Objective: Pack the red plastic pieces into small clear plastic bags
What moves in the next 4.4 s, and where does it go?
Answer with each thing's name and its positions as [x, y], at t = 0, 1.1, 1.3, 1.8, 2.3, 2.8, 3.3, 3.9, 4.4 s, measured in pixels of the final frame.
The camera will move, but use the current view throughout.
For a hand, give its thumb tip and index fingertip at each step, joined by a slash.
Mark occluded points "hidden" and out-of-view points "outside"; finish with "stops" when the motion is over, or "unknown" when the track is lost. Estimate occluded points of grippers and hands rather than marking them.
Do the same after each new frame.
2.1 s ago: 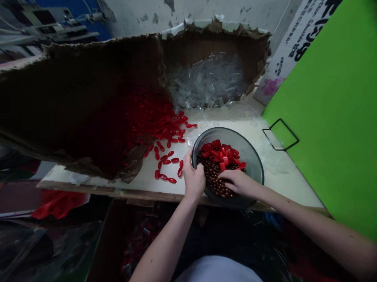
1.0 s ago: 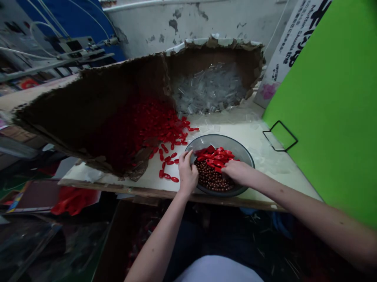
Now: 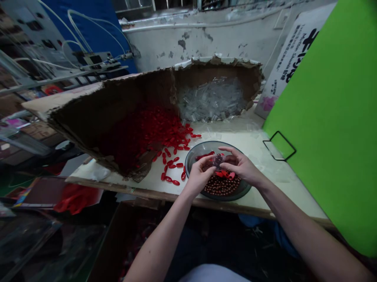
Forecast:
small clear plastic container: [218, 161] [216, 157] [214, 158] [207, 162] [212, 166] stops
left hand: [218, 168]/[218, 156] [214, 164]/[216, 153] [212, 161]/[212, 155] [208, 164]/[206, 158] [214, 167]/[216, 161] stops
right hand: [222, 165]/[218, 151] [221, 162]/[219, 150] [221, 163]/[218, 151] [219, 175]/[218, 172] [216, 168]/[214, 161] [215, 169]/[214, 164] [217, 165]/[212, 161] [218, 165]/[217, 164] [217, 167]/[218, 165]

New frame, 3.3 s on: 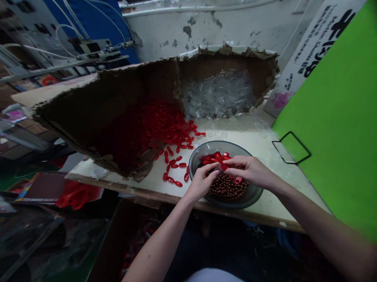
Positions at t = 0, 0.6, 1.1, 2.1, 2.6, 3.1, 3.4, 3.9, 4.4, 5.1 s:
small clear plastic container: [219, 170] [220, 170] [221, 170] [219, 172] [224, 177] [231, 183] [234, 189] [132, 207] hidden hidden
red plastic cap: [224, 167] [225, 167] [226, 167] [223, 169] [231, 170] [238, 177] [240, 185] [134, 199] hidden hidden
small clear plastic container: hidden hidden hidden hidden hidden hidden hidden hidden [287, 180] [244, 179]
left hand: [221, 171]/[222, 164] [222, 172]/[225, 165] [222, 172]/[225, 165] [222, 171]/[224, 167] [228, 171]/[229, 170] [231, 168]/[231, 177] [233, 173]/[232, 185] [133, 197]/[131, 201] [139, 199]/[128, 193] [208, 175]/[206, 163]
right hand: [226, 171]/[220, 166] [227, 171]/[225, 169] [226, 172]/[226, 170] [224, 172]/[225, 171] [233, 140]/[222, 146] [226, 149]/[216, 152] [233, 152]/[216, 156] [270, 179]/[270, 181] [275, 179]/[282, 173] [233, 178]/[230, 183]

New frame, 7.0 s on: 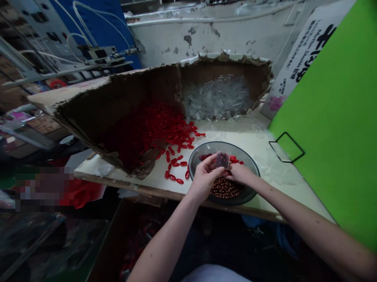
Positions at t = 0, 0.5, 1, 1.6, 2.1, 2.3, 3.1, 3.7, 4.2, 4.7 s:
small clear plastic container: [222, 161] [220, 163] [223, 166] [218, 166] [222, 172] [225, 175] [229, 174] [169, 182] hidden hidden
red plastic cap: hidden [231, 160] [230, 163] [222, 162] [230, 170] [232, 175] [237, 173] [174, 177] hidden hidden
left hand: [226, 168]/[221, 153] [221, 162]/[221, 162] [226, 166]/[228, 165] [221, 164]/[223, 164] [227, 167]/[226, 170] [230, 168]/[227, 174] [233, 164]/[227, 174] [171, 174]/[168, 176] [136, 206]/[129, 205] [197, 164]/[193, 159]
right hand: [227, 177]/[225, 172] [233, 158]/[227, 153] [231, 163]/[224, 160] [223, 163]/[219, 160] [226, 141]/[221, 144] [226, 146]/[219, 145] [235, 146]/[216, 149] [256, 149]/[248, 148] [256, 169]/[253, 162] [271, 154]/[267, 154]

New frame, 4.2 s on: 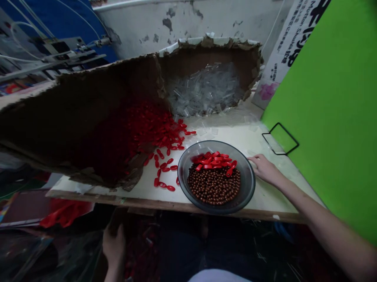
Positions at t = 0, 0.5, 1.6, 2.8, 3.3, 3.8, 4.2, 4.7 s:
gray bowl of brown beads and red caps: [216, 177] [216, 178] [225, 178] [216, 178] stops
small clear plastic container: hidden [265, 154] hidden [212, 175] [208, 172] [201, 165] [209, 169] [211, 174]
left hand: [125, 223]/[118, 221] [186, 171]/[182, 165] [200, 175]/[196, 160] [209, 188]/[214, 167] [203, 165]/[211, 166] [202, 164]/[203, 162] [212, 170]/[213, 167] [217, 175]/[218, 174]
right hand: [251, 167]/[248, 160] [266, 152]/[261, 151] [215, 189]/[210, 186] [217, 179]/[214, 165] [225, 167]/[222, 164] [219, 173]/[219, 171] [223, 165]/[220, 162] [218, 170]/[216, 167]

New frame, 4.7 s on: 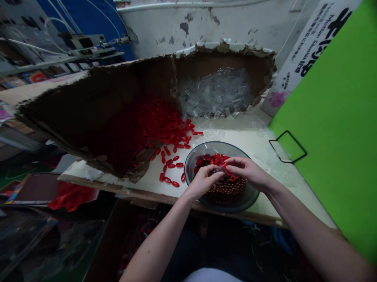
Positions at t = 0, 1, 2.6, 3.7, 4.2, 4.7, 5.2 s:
gray bowl of brown beads and red caps: [222, 177] [222, 177] [222, 177] [233, 177] [223, 177] stops
small clear plastic container: [219, 172] [220, 180] hidden hidden hidden hidden hidden
small clear plastic container: hidden hidden hidden hidden [220, 177] [219, 167] [225, 176]
right hand: [227, 168]/[224, 165] [228, 146]/[222, 149] [254, 177]/[249, 173] [229, 190]/[225, 188] [221, 185]/[218, 178] [221, 174]/[218, 165] [230, 180]/[223, 169]

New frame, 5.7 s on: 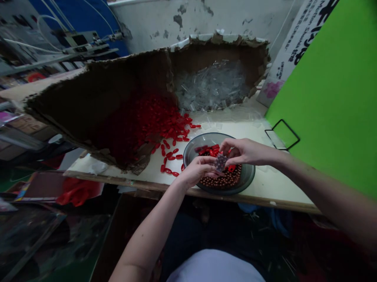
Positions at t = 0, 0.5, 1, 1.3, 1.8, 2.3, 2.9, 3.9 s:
small clear plastic container: [221, 163] [215, 162] [204, 155] [206, 154] [211, 156] stops
left hand: [218, 171]/[223, 162] [214, 164]/[216, 161] [204, 152]/[202, 152] [206, 154]/[205, 153] [213, 154]/[213, 155] [212, 152]/[213, 152] stops
right hand: [226, 165]/[222, 155] [223, 163]/[223, 159] [228, 166]/[226, 166] [223, 162]/[224, 160] [221, 151]/[217, 149] [222, 149]/[215, 145] stops

